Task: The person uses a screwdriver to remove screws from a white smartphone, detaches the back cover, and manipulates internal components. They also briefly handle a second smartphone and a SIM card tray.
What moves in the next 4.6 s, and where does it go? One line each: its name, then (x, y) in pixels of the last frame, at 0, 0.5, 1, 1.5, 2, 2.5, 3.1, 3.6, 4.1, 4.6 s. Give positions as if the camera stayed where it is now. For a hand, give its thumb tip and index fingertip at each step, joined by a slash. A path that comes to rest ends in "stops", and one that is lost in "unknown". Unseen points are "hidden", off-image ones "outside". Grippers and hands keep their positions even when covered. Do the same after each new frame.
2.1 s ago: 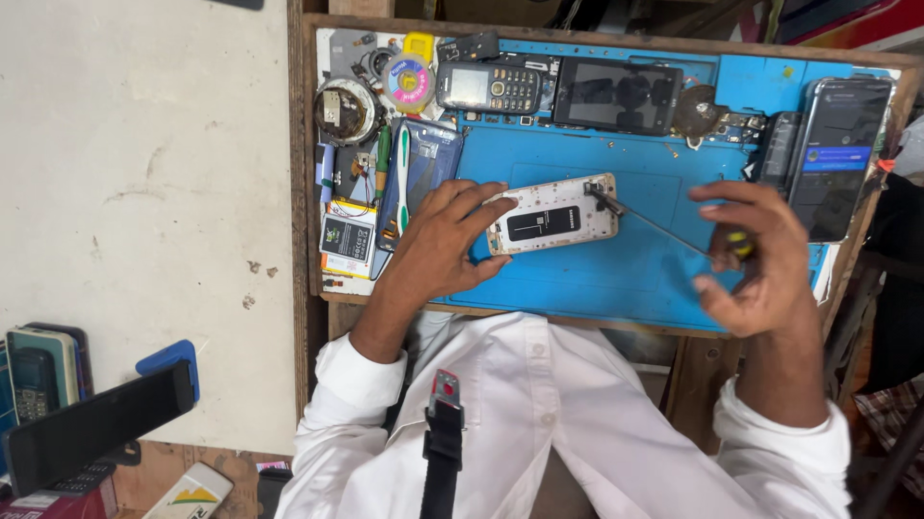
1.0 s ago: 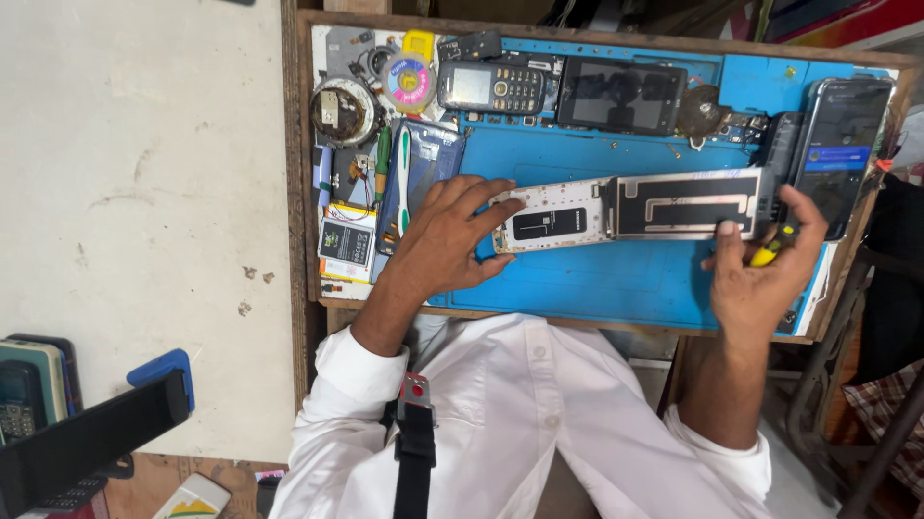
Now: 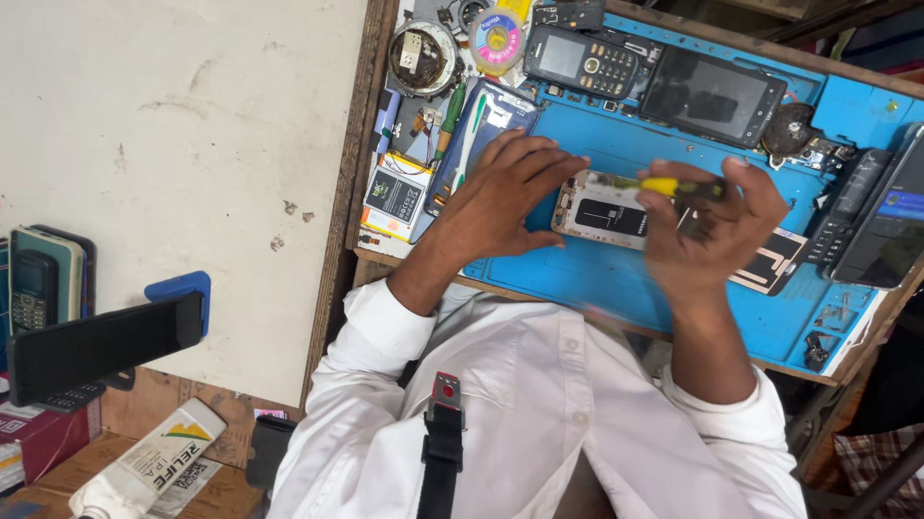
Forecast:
yellow and black screwdriver: (661, 186) (628, 173) (595, 173) (605, 158) (587, 163) (597, 167) (599, 167) (582, 166) (594, 166) (592, 164)
left hand: (558, 253)/(585, 162) (559, 249)/(572, 170) (559, 244)/(567, 165) (559, 245)/(568, 165) (568, 212)/(573, 158) (572, 206)/(574, 164) (565, 190)/(570, 158) (563, 195)/(569, 164) (564, 208)/(572, 161) (557, 245)/(577, 157)
right hand: (646, 182)/(722, 167) (615, 173)/(674, 167) (581, 187)/(611, 170) (579, 176)/(615, 166) (582, 183)/(609, 169) (579, 185)/(610, 173) (578, 186)/(610, 172) (568, 189)/(601, 174) (586, 182)/(612, 170) (590, 170)/(609, 163)

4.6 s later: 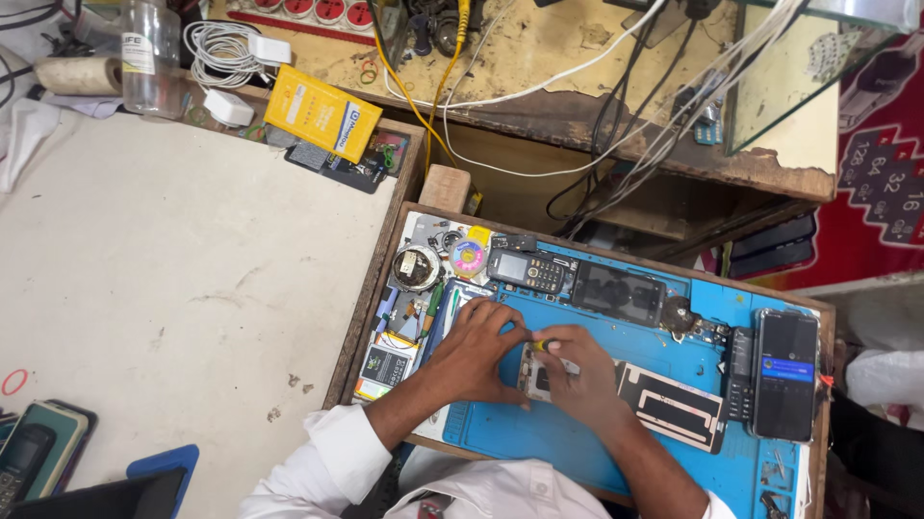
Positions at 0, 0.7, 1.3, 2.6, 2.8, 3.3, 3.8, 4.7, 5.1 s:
left hand: (522, 408)/(529, 338) (523, 374)/(523, 350) (522, 372)/(522, 349) (518, 376)/(516, 356) (518, 375)/(517, 355) (519, 372)/(523, 351) (518, 375)/(523, 356) (520, 370)/(519, 356) (521, 365)/(517, 354)
right hand: (541, 351)/(552, 342) (539, 363)/(562, 347) (547, 357)/(568, 340) (549, 357)/(567, 344) (538, 360)/(562, 353) (543, 360)/(563, 346) (539, 361)/(561, 356) (551, 364)/(573, 354) (551, 365)/(575, 356)

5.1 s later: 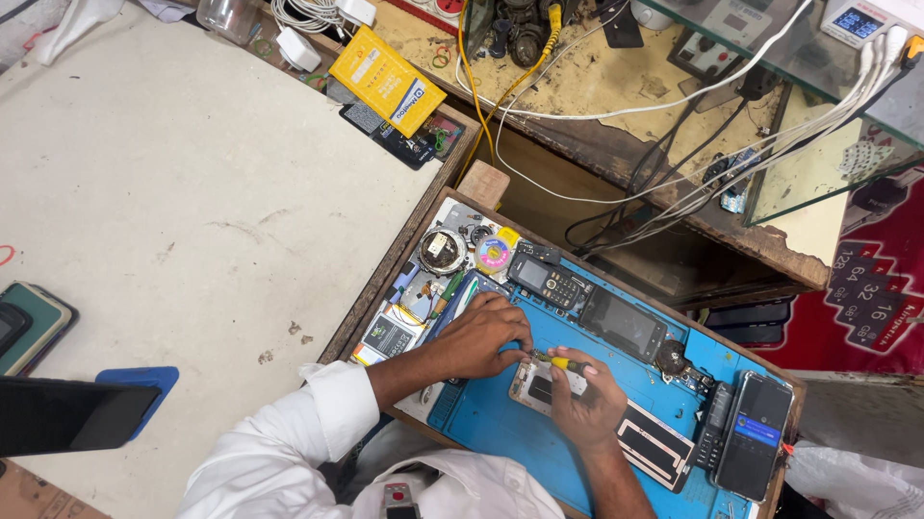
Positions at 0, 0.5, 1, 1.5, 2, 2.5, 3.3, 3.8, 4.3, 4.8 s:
yellow and black screwdriver: (562, 362) (566, 366) (564, 365) (564, 361) (570, 361) (574, 361) (640, 366) (623, 384) (617, 384) (614, 386)
left hand: (524, 364)/(522, 353) (527, 361)/(523, 349) (525, 361)/(523, 349) (525, 360)/(524, 350) (529, 358)/(524, 346) (528, 361)/(526, 349) (518, 405)/(544, 344) stops
right hand: (554, 369)/(586, 365) (559, 372)/(593, 376) (556, 371)/(591, 375) (555, 369)/(591, 370) (557, 365)/(598, 373) (561, 364)/(603, 369) (627, 368)/(676, 368) (609, 384)/(656, 386) (602, 385)/(649, 386) (599, 386)/(645, 389)

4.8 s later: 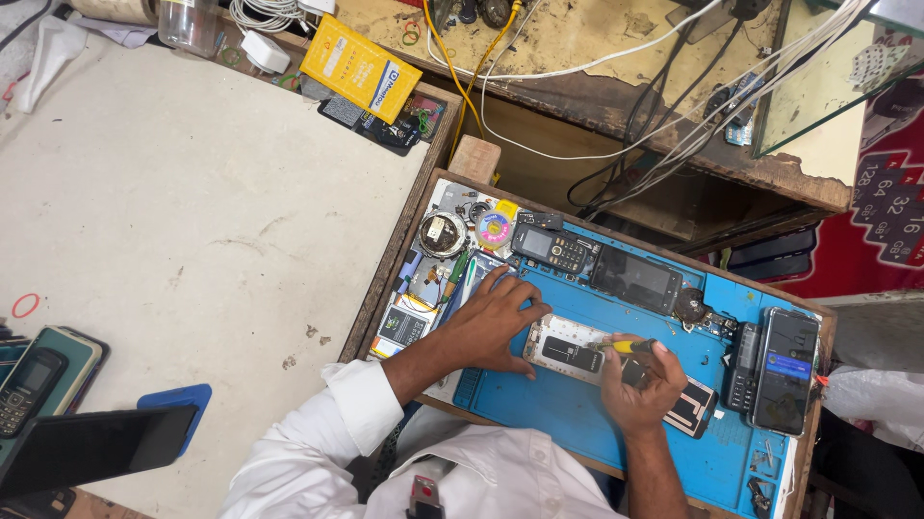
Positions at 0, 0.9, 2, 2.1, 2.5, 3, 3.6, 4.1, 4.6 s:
yellow and black screwdriver: (624, 346) (620, 342) (620, 316) (621, 313) (603, 305) (607, 311) (600, 312) (610, 312) (608, 314)
left hand: (527, 379)/(549, 311) (532, 374)/(555, 305) (535, 366)/(555, 305) (533, 367)/(553, 305) (538, 363)/(559, 301) (575, 339)/(585, 302) (581, 329)/(594, 310) (578, 324)/(590, 311) (579, 325)/(584, 314)
right hand: (610, 348)/(655, 345) (605, 346)/(648, 345) (609, 316)/(650, 313) (607, 315)/(647, 310) (596, 318)/(616, 302) (591, 317)/(619, 310) (577, 330)/(617, 314) (592, 314)/(629, 305) (591, 319)/(626, 310)

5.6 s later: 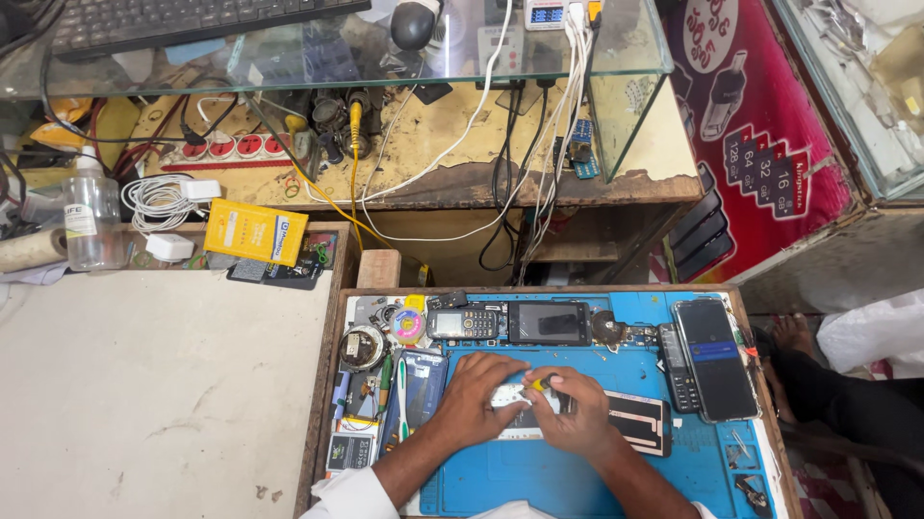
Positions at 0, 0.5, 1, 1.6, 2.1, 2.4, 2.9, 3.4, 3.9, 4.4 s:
yellow and black screwdriver: (537, 385) (527, 377) (528, 374) (531, 375) (540, 372) (552, 367) (553, 365) (552, 366) (547, 366) (535, 368)
left hand: (524, 408)/(523, 368) (528, 424)/(523, 354) (525, 426)/(522, 358) (525, 427)/(522, 379) (526, 427)/(525, 382) (527, 421)/(525, 380) (529, 419)/(528, 380) (529, 420)/(528, 382) (539, 416)/(532, 376) (533, 414)/(533, 378)
right hand: (528, 389)/(554, 377) (520, 387)/(536, 372) (520, 383)/(537, 365) (523, 388)/(538, 370) (531, 381)/(543, 366) (544, 375)/(547, 363) (543, 373)/(561, 350) (542, 376)/(562, 353) (544, 376)/(553, 357) (532, 383)/(542, 367)

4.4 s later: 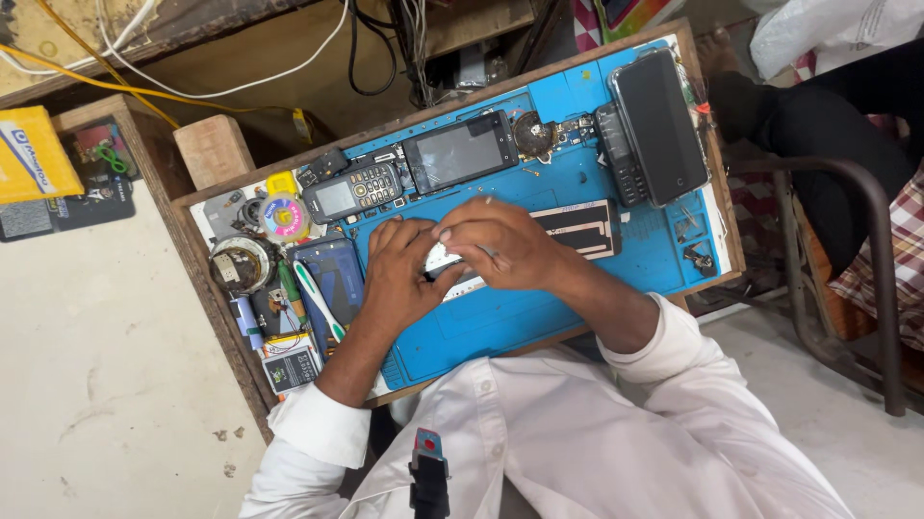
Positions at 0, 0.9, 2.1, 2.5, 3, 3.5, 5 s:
yellow and black screwdriver: (442, 235) hidden hidden (448, 248) (447, 246) (457, 238) (533, 236)
phone display panel with black and copper backing: (564, 235) (564, 235) (564, 235) (564, 235) (564, 235) (564, 235) (546, 241)
white smartphone body: (462, 262) (455, 271) (454, 279) (453, 280) (452, 280) (450, 278) (460, 265)
left hand: (460, 272)/(448, 235) (449, 269)/(439, 237) (452, 279)/(438, 241) (454, 281)/(441, 244) (453, 282)/(441, 248) (454, 274)/(437, 219) (475, 299)/(457, 234)
right hand: (446, 248)/(448, 235) (444, 261)/(438, 260) (444, 267)/(455, 244) (447, 256)/(453, 242) (451, 272)/(458, 236) (460, 235)/(462, 220) (529, 238)/(564, 220)

